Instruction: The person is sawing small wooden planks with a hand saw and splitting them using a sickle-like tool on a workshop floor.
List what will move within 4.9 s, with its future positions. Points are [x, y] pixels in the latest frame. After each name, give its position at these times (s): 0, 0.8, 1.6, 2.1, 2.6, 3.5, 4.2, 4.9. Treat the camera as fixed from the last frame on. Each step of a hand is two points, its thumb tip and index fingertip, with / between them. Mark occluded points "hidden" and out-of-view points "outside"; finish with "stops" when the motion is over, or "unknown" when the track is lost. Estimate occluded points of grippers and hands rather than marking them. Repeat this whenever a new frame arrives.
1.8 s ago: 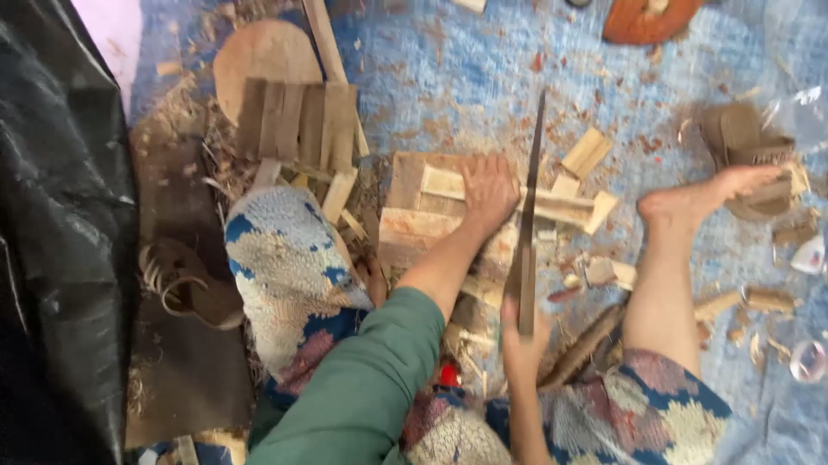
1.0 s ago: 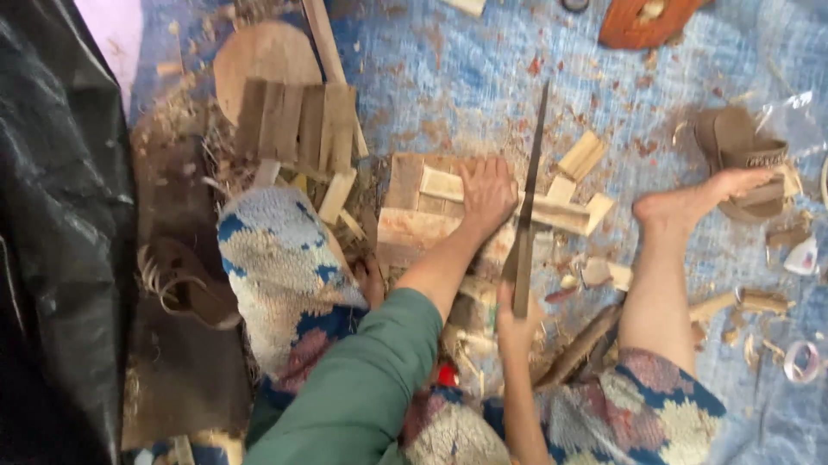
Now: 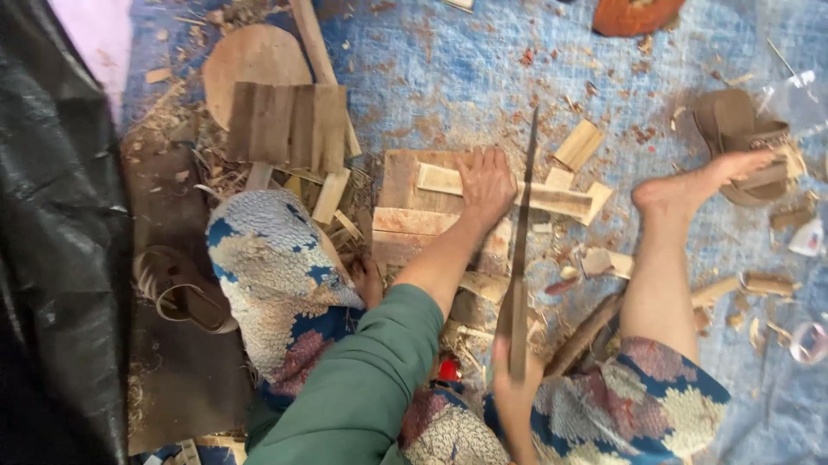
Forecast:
hand saw with wooden handle: [520, 256] [527, 228] [523, 269] [530, 247] [523, 214] [520, 225] [517, 227] [528, 251]
long pale wooden plank: [505, 192] [507, 200] [499, 194] [503, 166] [510, 190] [497, 160] [496, 164] [514, 177]
left hand: [503, 168]/[499, 156] [505, 177]/[502, 144] [484, 207]/[492, 178] [475, 158]/[478, 163] [479, 165]/[483, 171] [484, 166]/[473, 161] [490, 142]/[479, 148] [521, 159]/[508, 158]
right hand: [759, 162]/[764, 162] [770, 167]/[772, 163] [811, 161]/[793, 172] [826, 201]/[794, 182] [807, 204]/[791, 181] [805, 206]/[785, 184] [800, 201]/[788, 182] [804, 192]/[790, 176]

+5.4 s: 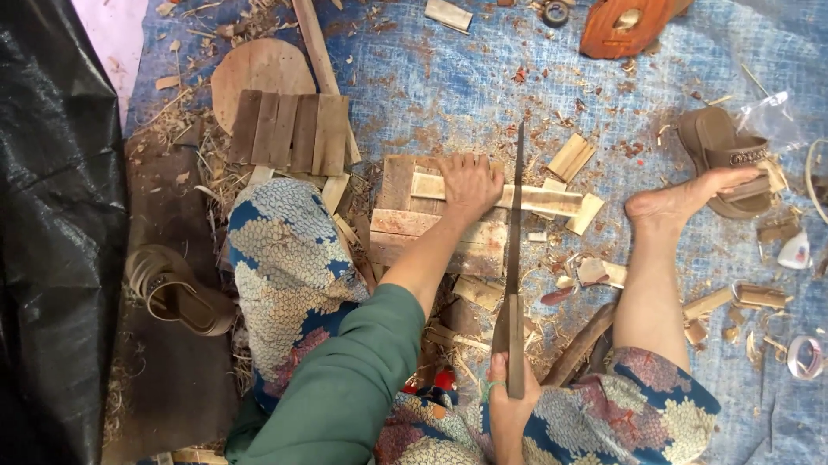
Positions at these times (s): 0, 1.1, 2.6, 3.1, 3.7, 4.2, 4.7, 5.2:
hand saw with wooden handle: [514, 264] [520, 279] [538, 264] [522, 277] [521, 265] [526, 265] [526, 273] [523, 272]
left hand: [496, 168]/[480, 172] [493, 173]/[482, 167] [498, 169]/[492, 176] [497, 172]/[488, 178] [499, 168]/[485, 173] [495, 168]/[486, 176] [509, 184]/[503, 169] [491, 190]/[502, 182]
right hand: [633, 210]/[744, 169] [748, 172]/[754, 167] [751, 180]/[751, 178] [762, 183]/[749, 184] [768, 177]/[754, 180] [752, 183]/[758, 181] [762, 183]/[763, 179] [761, 192]/[754, 185]

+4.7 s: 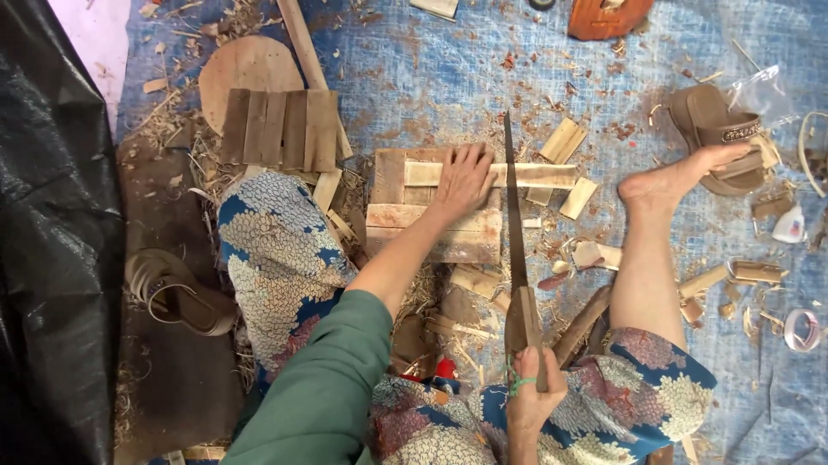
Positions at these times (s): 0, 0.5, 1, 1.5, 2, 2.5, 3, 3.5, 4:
hand saw with wooden handle: [517, 256] [515, 255] [513, 261] [512, 264] [506, 264] [510, 257] [563, 246] [514, 223] [512, 221]
long pale wooden plank: [490, 174] [490, 177] [489, 184] [486, 178] [479, 188] [477, 179] stops
left hand: [497, 169]/[490, 155] [480, 176]/[490, 167] [474, 178]/[486, 183] [471, 176]/[489, 173] [485, 156]/[472, 146] [479, 157]/[476, 159] [485, 165]/[483, 155] [479, 166]/[472, 159] [477, 165]/[470, 154]
right hand: [740, 156]/[742, 151] [739, 164]/[734, 157] [737, 167]/[731, 162] [735, 168]/[734, 161] [729, 164]/[724, 159] [625, 189]/[728, 147] [738, 157]/[735, 153] [623, 174]/[730, 140] [611, 183]/[721, 137]

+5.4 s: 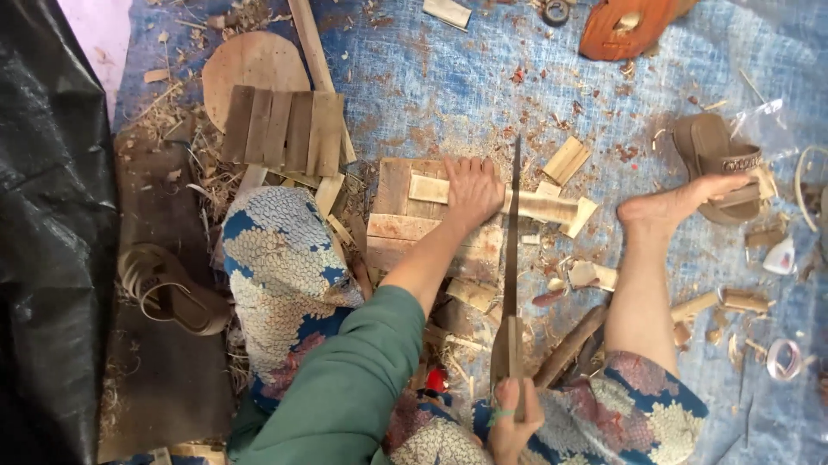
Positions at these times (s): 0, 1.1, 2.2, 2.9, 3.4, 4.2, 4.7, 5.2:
hand saw with wooden handle: [511, 282] [514, 239] [519, 218] [519, 274] [529, 279] stops
long pale wooden plank: [493, 199] [497, 203] [499, 193] [505, 194] [512, 199] stops
left hand: [493, 180]/[485, 173] [495, 186]/[488, 176] [494, 176]/[489, 167] [496, 201]/[501, 167] [454, 214]/[451, 177] [440, 217]/[436, 178] stops
right hand: [733, 187]/[745, 182] [740, 190]/[750, 182] [656, 193]/[759, 165] [784, 204]/[765, 192] [521, 366]/[514, 367] [520, 379]/[511, 378] stops

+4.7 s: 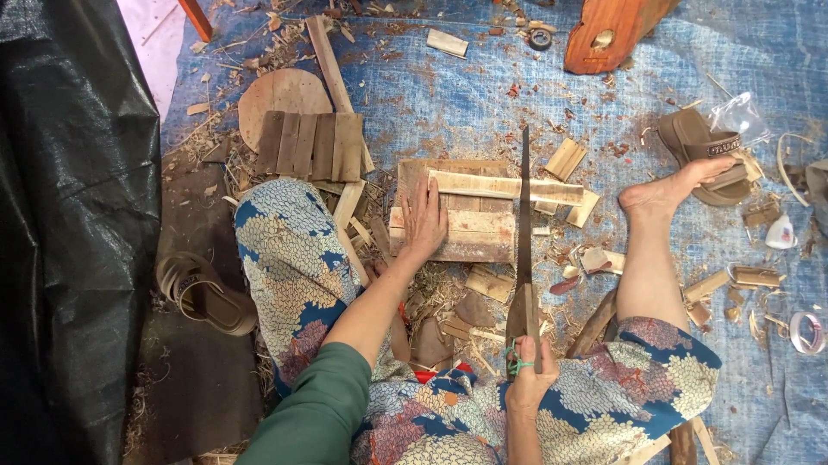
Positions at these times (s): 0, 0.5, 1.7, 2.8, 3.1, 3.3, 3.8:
hand saw with wooden handle: [524, 256] [523, 254] [524, 252] [519, 203] [519, 205] [519, 222] [525, 237]
left hand: [441, 209]/[433, 177] [441, 207]/[431, 176] [497, 188]/[497, 170] [495, 168]/[482, 159] [492, 169]/[482, 163] [492, 169]/[482, 163] [485, 165]/[477, 159]
right hand: [526, 340]/[518, 343] [525, 338]/[518, 340] [526, 339]/[520, 339] [527, 279]/[520, 288] [530, 278]/[524, 285] [530, 297]/[520, 310] [534, 316]/[526, 326]

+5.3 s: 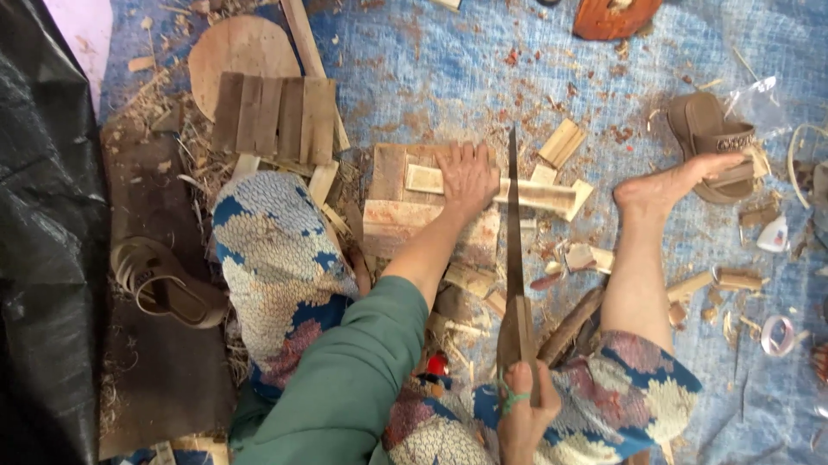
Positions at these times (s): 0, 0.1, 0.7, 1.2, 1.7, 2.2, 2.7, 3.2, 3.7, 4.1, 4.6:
hand saw with wooden handle: [515, 269] [514, 268] [517, 266] [533, 248] [508, 273] [549, 251] [525, 260] [515, 235] [509, 266] [507, 267] [517, 257]
left hand: [490, 165]/[480, 151] [487, 169]/[481, 157] [494, 164]/[485, 167] [501, 169]/[487, 173] [493, 168]/[488, 170] [494, 165]/[489, 165] [493, 166]/[490, 170] [492, 166]/[491, 171] [494, 177]/[489, 177] stops
right hand: [519, 366]/[507, 374] [523, 366]/[510, 374] [525, 362]/[511, 373] [558, 342]/[551, 326] [508, 368]/[496, 378] [593, 335]/[578, 303] [528, 363]/[529, 358] [508, 320]/[508, 322] [503, 349]/[498, 354] [499, 351]/[501, 346] [501, 341]/[499, 357]

